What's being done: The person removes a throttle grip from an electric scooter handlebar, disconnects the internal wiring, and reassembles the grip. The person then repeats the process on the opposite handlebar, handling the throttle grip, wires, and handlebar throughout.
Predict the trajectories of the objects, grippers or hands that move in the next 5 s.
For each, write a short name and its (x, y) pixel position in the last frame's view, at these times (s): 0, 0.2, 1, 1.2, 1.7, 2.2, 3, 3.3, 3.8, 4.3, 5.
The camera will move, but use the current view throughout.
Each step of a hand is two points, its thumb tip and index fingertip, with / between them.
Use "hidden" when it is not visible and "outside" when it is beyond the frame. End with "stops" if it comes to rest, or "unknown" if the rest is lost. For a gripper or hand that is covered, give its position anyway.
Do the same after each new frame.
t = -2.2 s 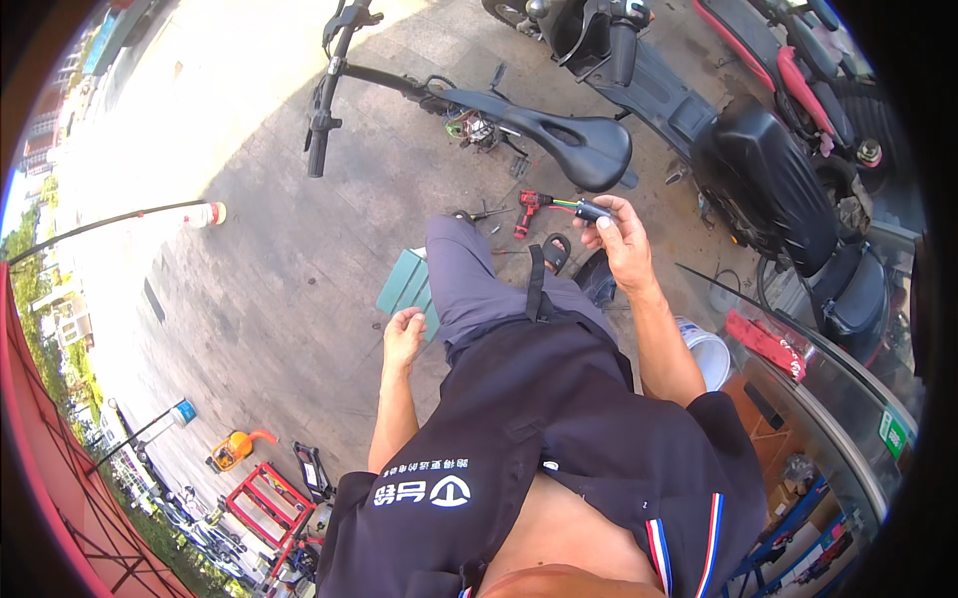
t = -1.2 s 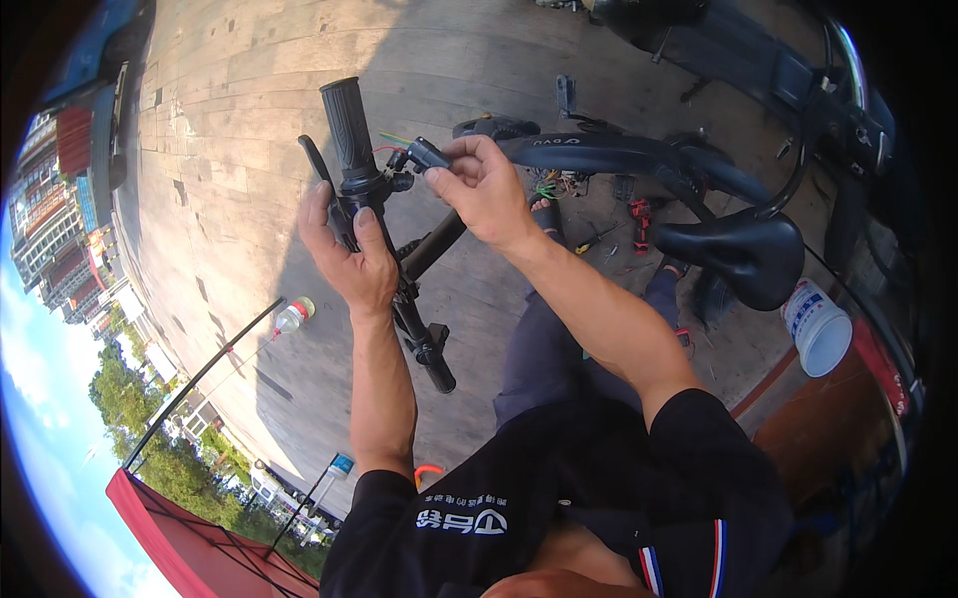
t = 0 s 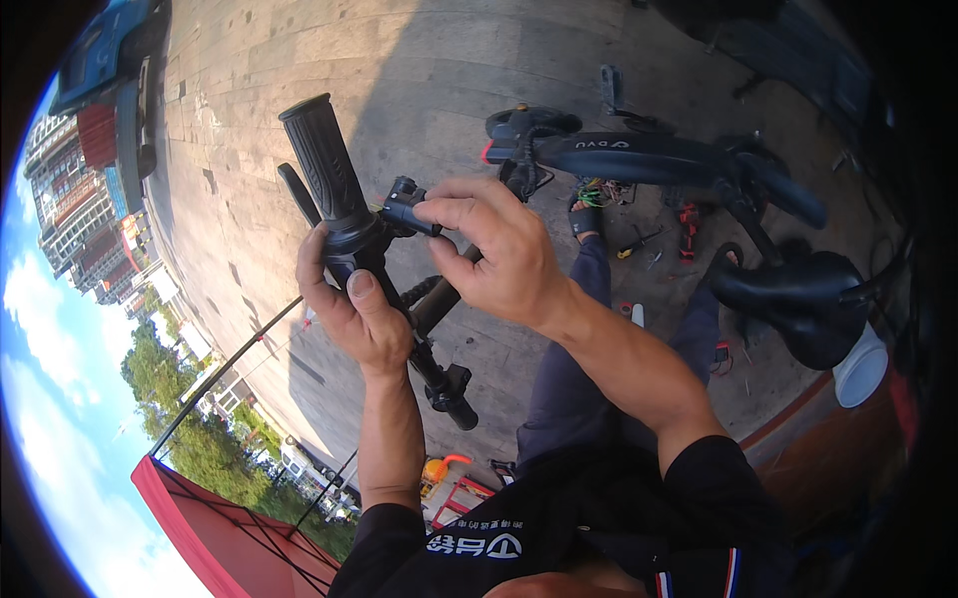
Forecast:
black ignition lock cylinder with colored wires: (412, 218) (407, 216) (490, 145) (494, 149) (404, 136) (385, 138) (440, 191) (438, 200) (449, 190) (415, 186) (420, 178)
small black wired switch connector: (404, 190) (404, 190) (404, 190) (404, 190) (377, 181) (369, 172) (362, 169) (360, 170) (355, 173) (354, 180) hidden
left hand: (354, 274)/(316, 233) (354, 272)/(317, 232) (295, 274)/(274, 230) (223, 193)/(228, 164) (333, 177)/(375, 168) (352, 181)/(371, 155) (335, 179)/(360, 161) (334, 182)/(357, 159) (331, 185)/(353, 163) (332, 175)/(350, 172) (346, 170)/(352, 171)
right hand: (442, 236)/(428, 209) (440, 240)/(424, 215) (512, 145)/(494, 124) (510, 153)/(490, 125) (418, 144)/(404, 112) (399, 154)/(393, 115) (459, 200)/(439, 180) (444, 230)/(432, 193) (456, 213)/(458, 179) (420, 225)/(430, 175) (431, 213)/(438, 165)

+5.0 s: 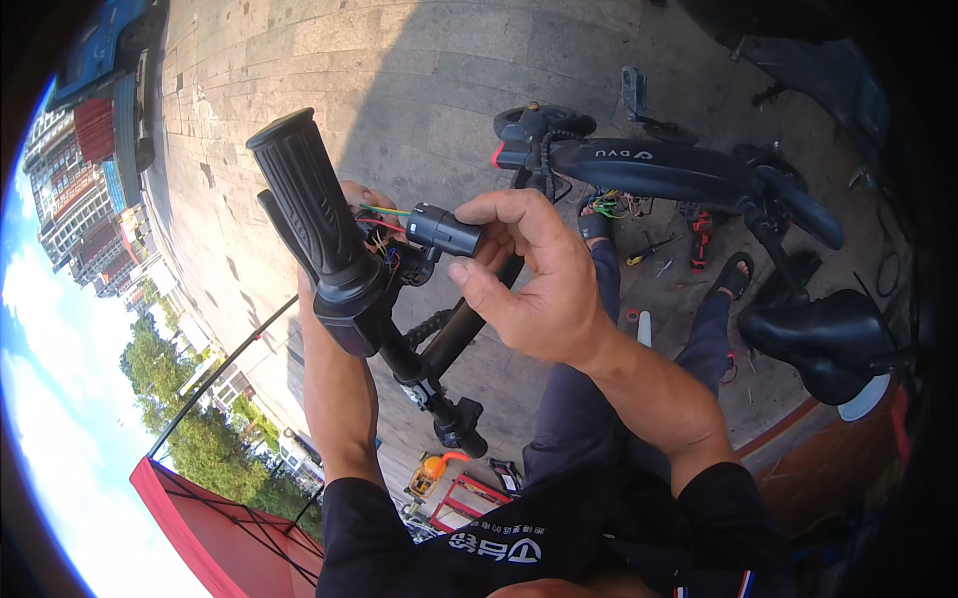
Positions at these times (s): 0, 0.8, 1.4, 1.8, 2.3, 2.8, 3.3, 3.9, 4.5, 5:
black ignition lock cylinder with colored wires: (445, 232) (419, 258) (425, 265) (414, 256) (443, 215) (419, 259) (408, 263) (403, 274) (389, 286) (401, 242)
small black wired switch connector: hidden hidden hidden hidden (369, 228) (364, 235) (365, 235) (390, 245) stops
left hand: (354, 206)/(361, 206) (334, 211)/(365, 200) (338, 211)/(367, 200) (345, 205)/(363, 201) (351, 209)/(356, 203) (338, 230)/(359, 209) (342, 226)/(361, 218) (294, 243)/(337, 214) (405, 345)/(320, 295) (399, 343)/(316, 303)
right hand: (456, 272)/(465, 218) (430, 291)/(434, 248) (443, 298)/(442, 250) (439, 289)/(424, 237) (457, 254)/(452, 198) (449, 281)/(420, 233) (442, 289)/(415, 247) (442, 304)/(415, 258) (424, 313)/(401, 272) (431, 277)/(407, 217)

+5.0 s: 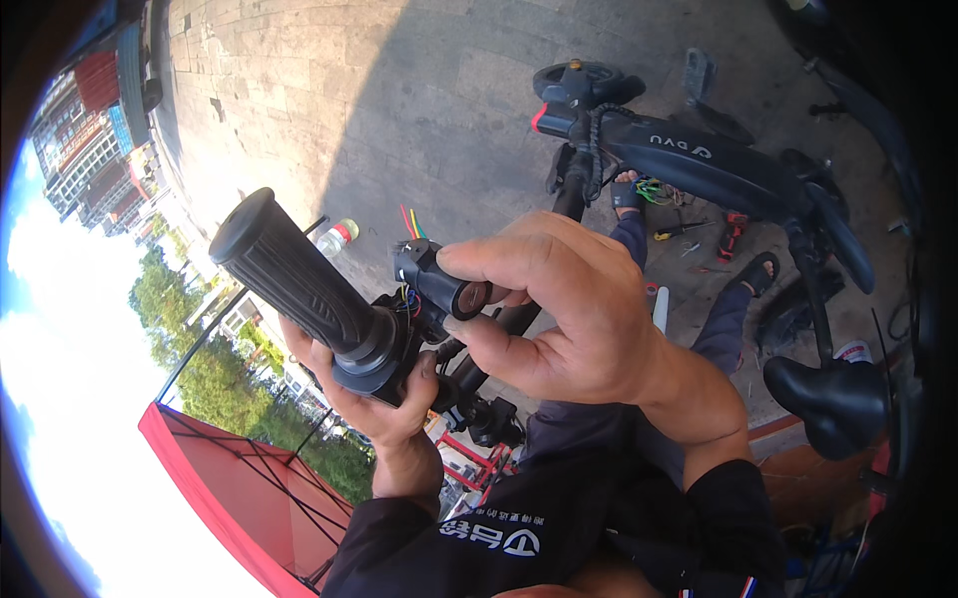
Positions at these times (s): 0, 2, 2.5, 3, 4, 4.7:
black ignition lock cylinder with colored wires: (445, 280) (484, 250) (434, 313) (429, 314) (441, 307) (435, 302)
left hand: (429, 356)/(335, 309) (423, 356)/(278, 315) (440, 373)/(325, 308) (438, 359)/(328, 309) (434, 336)/(342, 288) (430, 332)/(332, 285)
right hand: (476, 316)/(457, 261) (503, 290)/(495, 224) (458, 344)/(453, 296) (472, 338)/(445, 307) (474, 321)/(447, 295) (461, 318)/(461, 297)

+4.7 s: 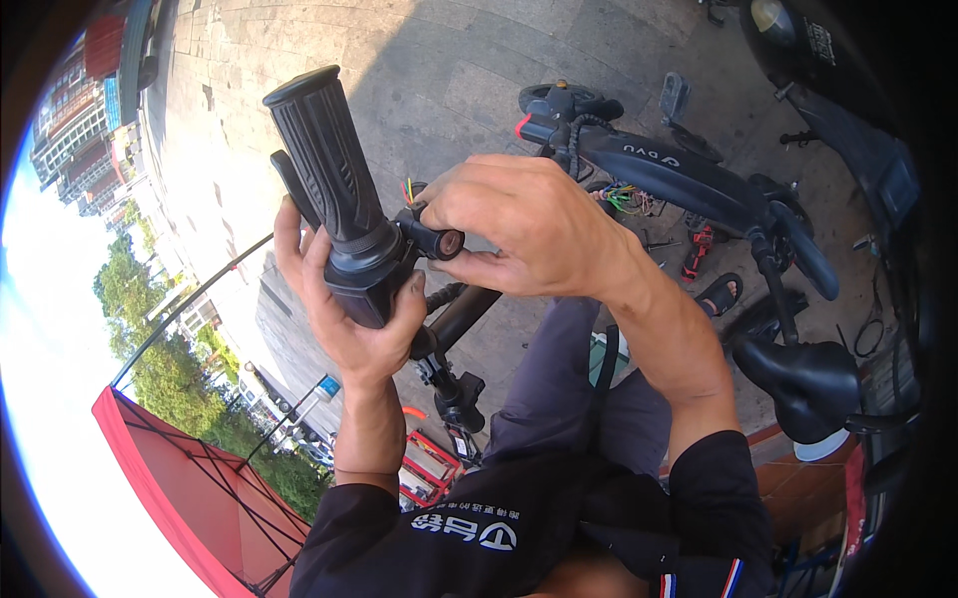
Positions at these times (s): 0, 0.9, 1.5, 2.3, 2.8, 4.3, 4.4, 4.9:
black ignition lock cylinder with colored wires: (428, 235) (427, 236) (435, 194) (505, 174) (534, 198) (690, 418) (695, 404) hidden
left hand: (413, 281)/(328, 217) (408, 278)/(326, 218) (406, 289)/(336, 224) (411, 297)/(308, 243) (393, 296)/(294, 240) (464, 410)/(458, 399) (463, 391)/(461, 379) (389, 340)/(394, 335)
right hand: (450, 257)/(455, 226) (444, 258)/(455, 227) (457, 234)/(455, 172) (521, 203)/(516, 149) (546, 213)/(528, 162) (689, 421)/(684, 397) (696, 410)/(692, 386) (644, 454)/(649, 441)

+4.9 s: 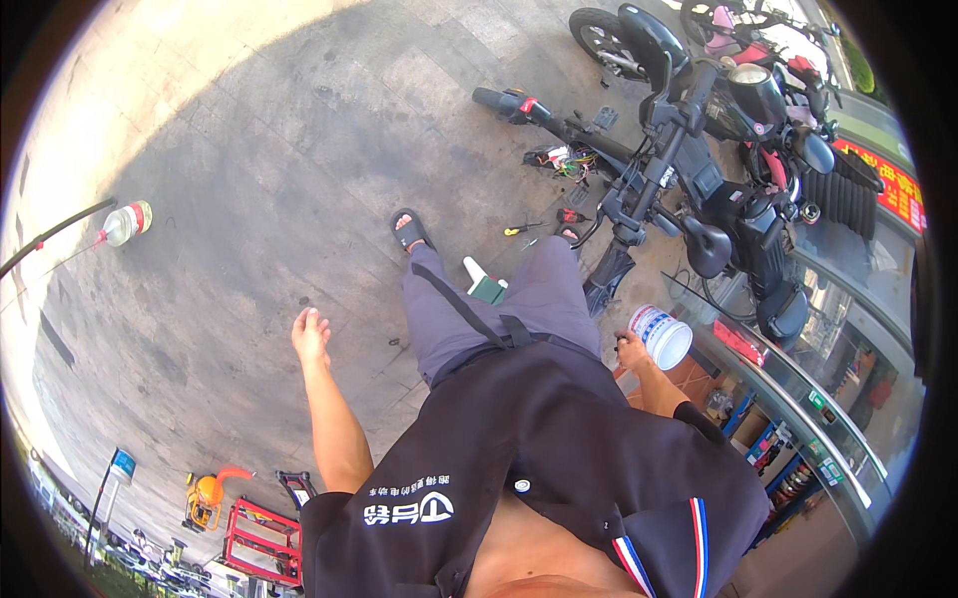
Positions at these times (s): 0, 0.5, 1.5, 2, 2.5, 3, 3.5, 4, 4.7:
black ignition lock cylinder with colored wires: hidden hidden (416, 47) outside (461, 42) (459, 62) (452, 93) (570, 83) (632, 93)
black lock cylinder with black cable: hidden hidden hidden hidden hidden hidden (624, 109) (624, 87) (656, 98)
left hand: (315, 308)/(311, 307) (342, 164)/(336, 161) outside outside (567, 88)/(575, 84) (584, 93)/(592, 90) (622, 101)/(629, 108) (627, 82)/(632, 94) (656, 91)/(668, 106)
right hand: (619, 339)/(612, 333) (496, 318)/(491, 314) (414, 31)/(412, 46) outside (463, 43)/(464, 49) (464, 66)/(459, 71) (457, 93)/(456, 103) (566, 77)/(571, 89) (629, 86)/(635, 103)

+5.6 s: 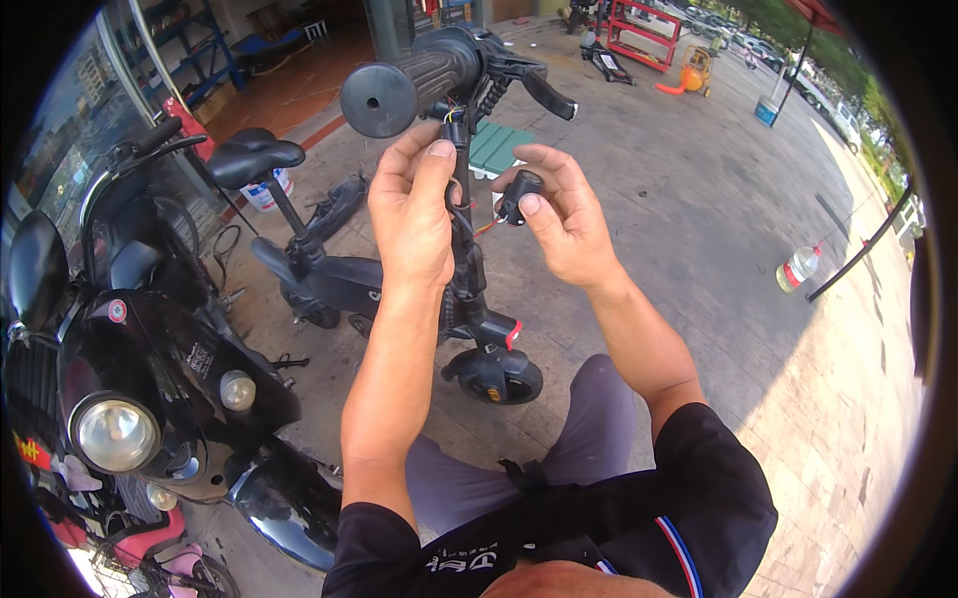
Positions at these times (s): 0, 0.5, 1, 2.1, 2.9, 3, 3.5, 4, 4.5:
black ignition lock cylinder with colored wires: (519, 196) (531, 198) (534, 187) (433, 214) (430, 246) (442, 236) (442, 254) (438, 265) (437, 276)
black lock cylinder with black cable: (443, 207) (463, 188) (476, 199) (407, 244) (415, 270) (417, 272) (425, 278) hidden hidden
left hand: (442, 144)/(438, 125) (496, 160)/(470, 127) (501, 175)/(467, 132) (374, 241)/(407, 183) (362, 257)/(425, 222) (365, 263)/(421, 230) (378, 257)/(437, 244) (437, 276)/(435, 224) (447, 289)/(426, 234)
right hand: (523, 197)/(518, 150) (534, 203)/(532, 152) (532, 200)/(537, 150) (441, 241)/(438, 194) (443, 267)/(440, 230) (451, 262)/(449, 220) (452, 277)/(453, 254) (460, 285)/(444, 255) (467, 289)/(446, 243)

